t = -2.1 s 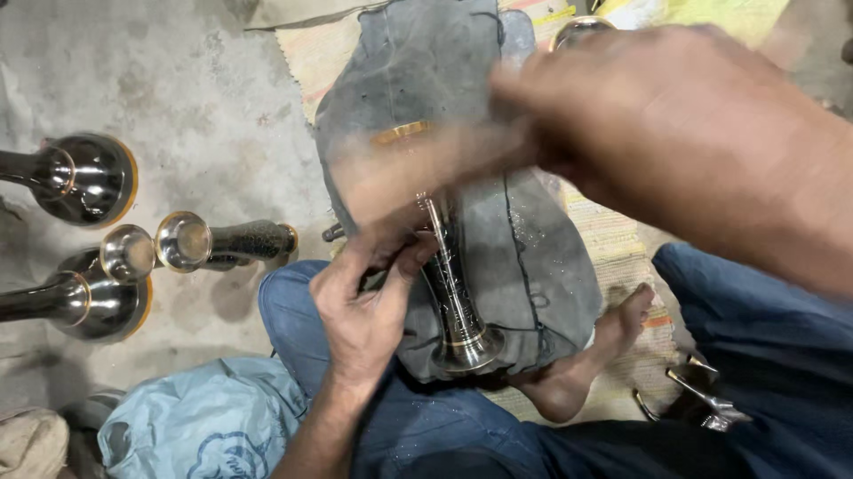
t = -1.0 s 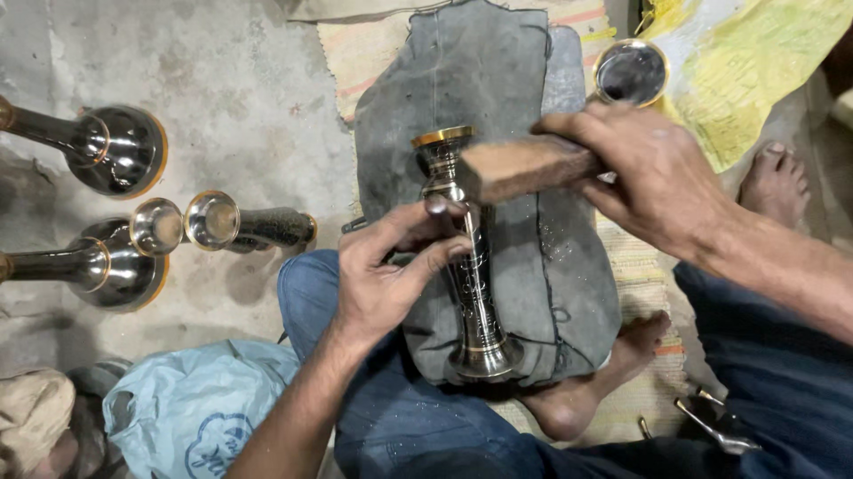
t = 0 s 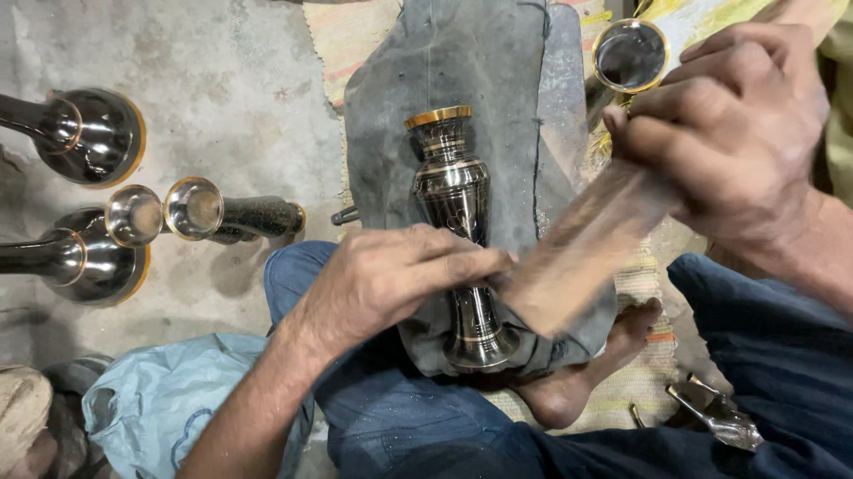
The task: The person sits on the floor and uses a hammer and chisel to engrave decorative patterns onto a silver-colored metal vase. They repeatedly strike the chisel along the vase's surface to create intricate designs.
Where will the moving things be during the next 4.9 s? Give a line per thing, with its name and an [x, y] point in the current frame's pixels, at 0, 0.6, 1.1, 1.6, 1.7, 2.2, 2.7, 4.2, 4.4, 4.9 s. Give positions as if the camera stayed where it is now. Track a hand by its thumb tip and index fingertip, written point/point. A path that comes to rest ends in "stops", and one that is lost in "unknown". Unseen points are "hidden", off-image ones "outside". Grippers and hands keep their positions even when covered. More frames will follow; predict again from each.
wooden block mallet: [633, 193] [637, 185] [642, 156] [530, 122] [508, 115] [499, 118] [606, 127] [519, 105] [476, 140] [511, 109]
small metal chisel: [496, 282] [496, 262] [505, 255] [426, 212] [398, 214] [439, 205] [498, 217] [437, 233] [441, 243] [416, 220]
engraved metal vase with gold rim: [461, 233] [461, 233] [461, 233] [461, 233] [488, 243] [477, 249] [472, 248] [472, 248] [472, 248] [475, 240]
left hand: [460, 276]/[504, 253] [447, 257]/[510, 227] [453, 248]/[506, 221] [439, 249]/[432, 218] [422, 238]/[409, 201] [456, 227]/[440, 179] [486, 242]/[496, 198] [457, 239]/[440, 211] [445, 234]/[428, 213] [436, 224]/[407, 191]
right hand: [618, 146]/[630, 136] [600, 132]/[602, 100] [587, 97]/[595, 72] [526, 157]/[521, 51] [484, 182]/[493, 60] [478, 183]/[477, 107] [579, 127]/[575, 69] [551, 107]/[538, 53] [510, 141]/[495, 83] [496, 201]/[477, 92]

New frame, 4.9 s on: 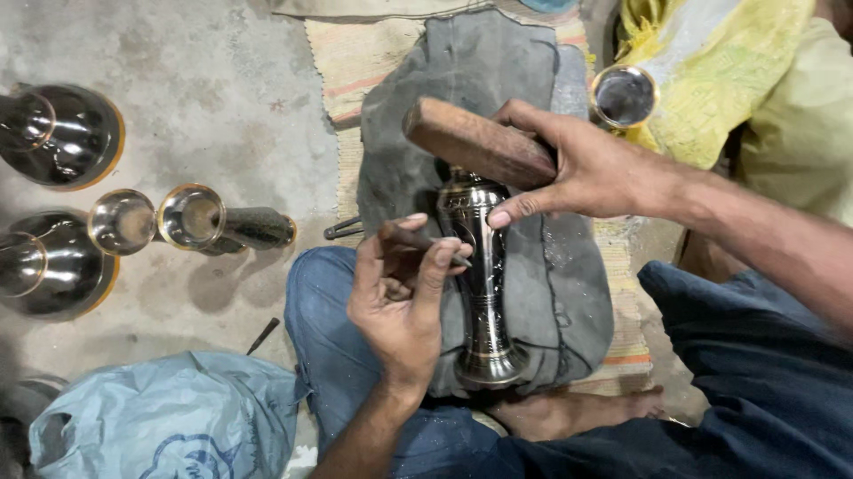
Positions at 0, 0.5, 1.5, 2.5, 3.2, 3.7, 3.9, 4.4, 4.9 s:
wooden block mallet: [507, 153] [539, 132] [572, 122] [526, 225] [511, 214] [521, 207] [547, 186] [562, 121] [582, 119]
small metal chisel: [424, 245] [452, 226] [434, 213] hidden hidden hidden hidden [420, 217] [475, 197]
left hand: [442, 249]/[416, 218] [467, 239]/[446, 213] [452, 238]/[419, 200] [435, 277]/[395, 266] [427, 274]/[396, 258] [432, 267]/[386, 255] [442, 256]/[407, 263] [434, 228]/[425, 209] [470, 226]/[464, 169]
right hand: [494, 231]/[476, 136] [567, 163]/[546, 88] [589, 158]/[598, 91] [569, 169]/[554, 139] [589, 162]/[528, 141] [571, 163]/[574, 140] [582, 138]/[590, 123] [561, 154]/[572, 84] [566, 140]/[579, 90]

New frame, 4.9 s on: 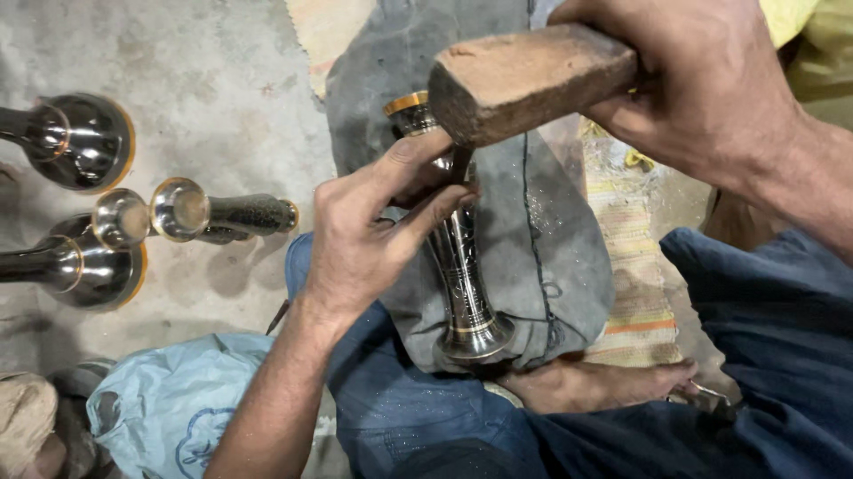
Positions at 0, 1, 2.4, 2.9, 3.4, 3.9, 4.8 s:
wooden block mallet: [573, 67] [640, 87] [448, 128] [436, 146] [422, 115] [487, 109] [620, 175]
small metal chisel: [458, 166] [507, 180] [418, 219] [425, 214] [411, 201] [423, 194] [358, 327]
left hand: [456, 198]/[444, 136] [491, 209]/[514, 157] [421, 213]/[379, 203] [421, 215]/[374, 202] [424, 208]/[395, 214] [437, 204]/[400, 186] [372, 321]/[376, 305]
right hand: [559, 93]/[566, 32] [585, 82]/[607, 36] [521, 76]/[516, 61] [524, 75]/[491, 45] [459, 97]/[467, 40] [540, 68]/[533, 35] [587, 222]/[619, 199]

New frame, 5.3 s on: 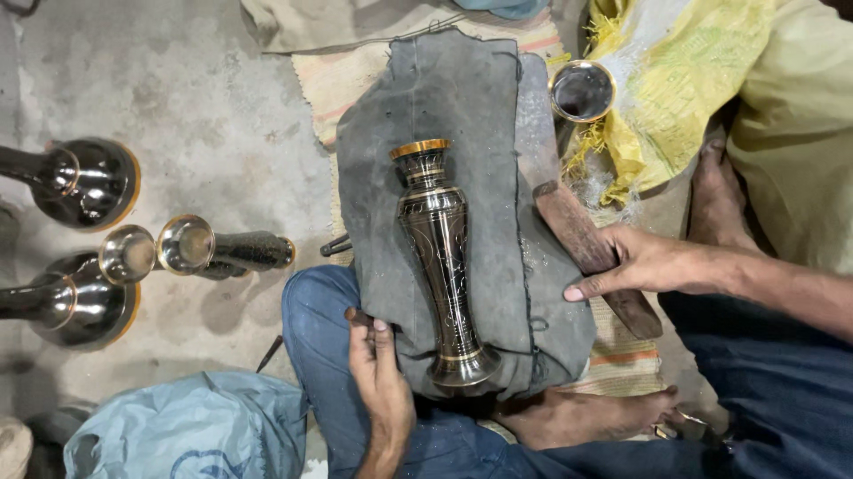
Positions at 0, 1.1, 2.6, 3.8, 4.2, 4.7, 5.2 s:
wooden block mallet: [596, 259] [604, 228] [573, 151] [614, 180] [679, 216] [676, 171] [605, 170]
small metal chisel: [365, 321] [378, 313] [471, 230] [530, 252] [579, 279] [538, 260] [472, 263]
grey cloth-covered cushion: [469, 216] [491, 224] [559, 252] stops
left hand: [379, 323]/[375, 301] [385, 320]/[398, 305] [492, 249]/[470, 200] [527, 280]/[528, 238] [550, 303]/[588, 254] [529, 289]/[531, 239] [495, 268]/[478, 233]
right hand: [569, 294]/[575, 277] [575, 230]/[581, 204] [568, 202]/[561, 103] [624, 184]/[616, 137] [625, 170]/[654, 164] [663, 177]/[661, 141] [631, 182]/[630, 117]

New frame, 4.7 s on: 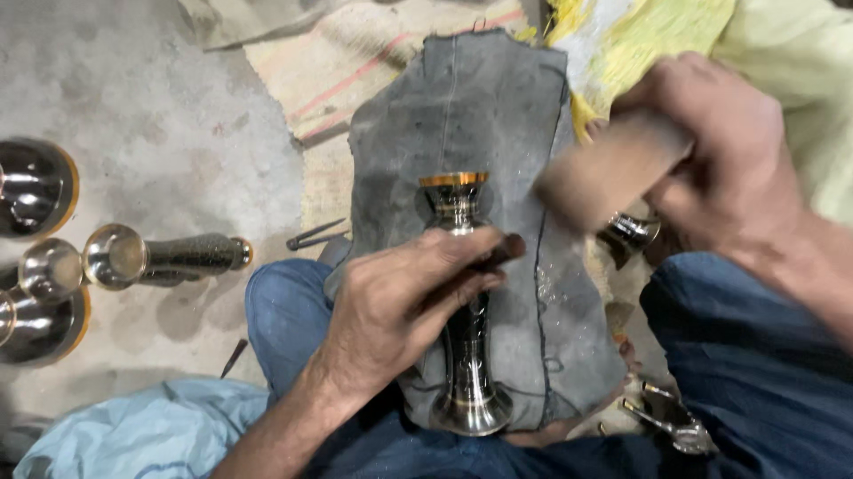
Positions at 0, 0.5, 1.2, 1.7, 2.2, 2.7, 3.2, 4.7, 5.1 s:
wooden block mallet: [640, 153] [563, 156] [481, 187] [475, 224] [527, 147] [552, 163] [600, 148] [558, 140] [556, 125]
small metal chisel: [496, 255] [429, 260] [415, 270] [419, 270] [423, 270] [452, 265] [516, 234] [422, 235] [424, 239]
left hand: [488, 286]/[486, 234] [455, 264]/[434, 228] [441, 267]/[407, 256] [441, 276]/[416, 262] [445, 274]/[419, 255] [468, 266]/[456, 221] [506, 263]/[520, 209] [448, 246]/[414, 221] [449, 243]/[420, 234]
right hand: [627, 159]/[623, 122] [591, 168]/[586, 98] [540, 150]/[508, 113] [526, 164]/[511, 125] [544, 167]/[548, 100] [571, 164]/[575, 106] [592, 146]/[590, 103] [576, 133]/[568, 72] [570, 104]/[577, 58]

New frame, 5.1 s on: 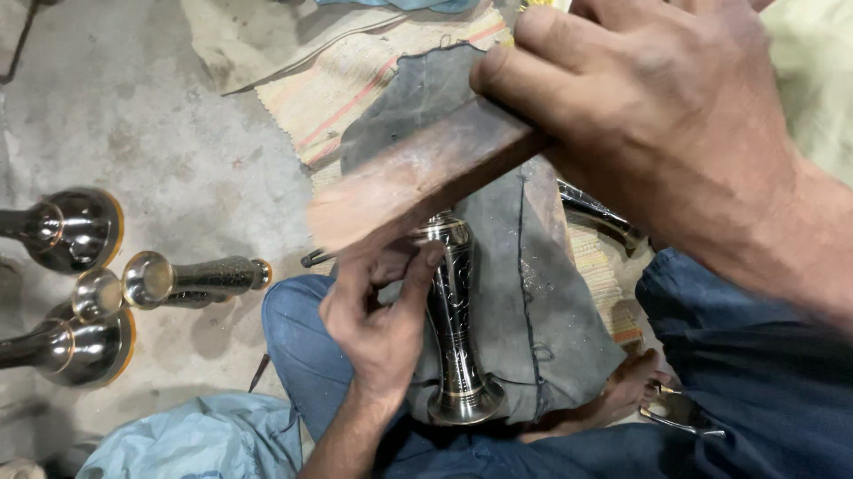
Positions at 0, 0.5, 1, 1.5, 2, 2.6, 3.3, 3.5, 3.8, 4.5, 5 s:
wooden block mallet: [500, 133] [518, 134] [549, 144] [583, 143] [583, 164] [555, 94] [542, 142] [535, 141] [530, 162] [557, 152] [586, 146]
small metal chisel: [407, 247] [425, 231] [456, 234] [485, 203] [492, 224] [417, 225] [399, 239] [402, 243] [403, 263] [437, 235] [475, 204]
left hand: [430, 250]/[402, 244] [443, 249]/[422, 221] [466, 257]/[452, 212] [482, 244]/[486, 189] [487, 247]/[496, 199] [428, 243]/[414, 201] [426, 244]/[389, 226] [427, 249]/[389, 234] [430, 251]/[400, 231] [462, 239]/[449, 198] [481, 236]/[473, 191]
right hand: [512, 113]/[506, 73] [542, 133]/[551, 88] [588, 161]/[575, 107] [574, 155]/[582, 118] [595, 155]/[593, 135] [563, 130]/[563, 75] [560, 161]/[548, 92] [557, 133]/[551, 91] [545, 143]/[554, 98] [580, 166]/[585, 114] [608, 156]/[615, 114]

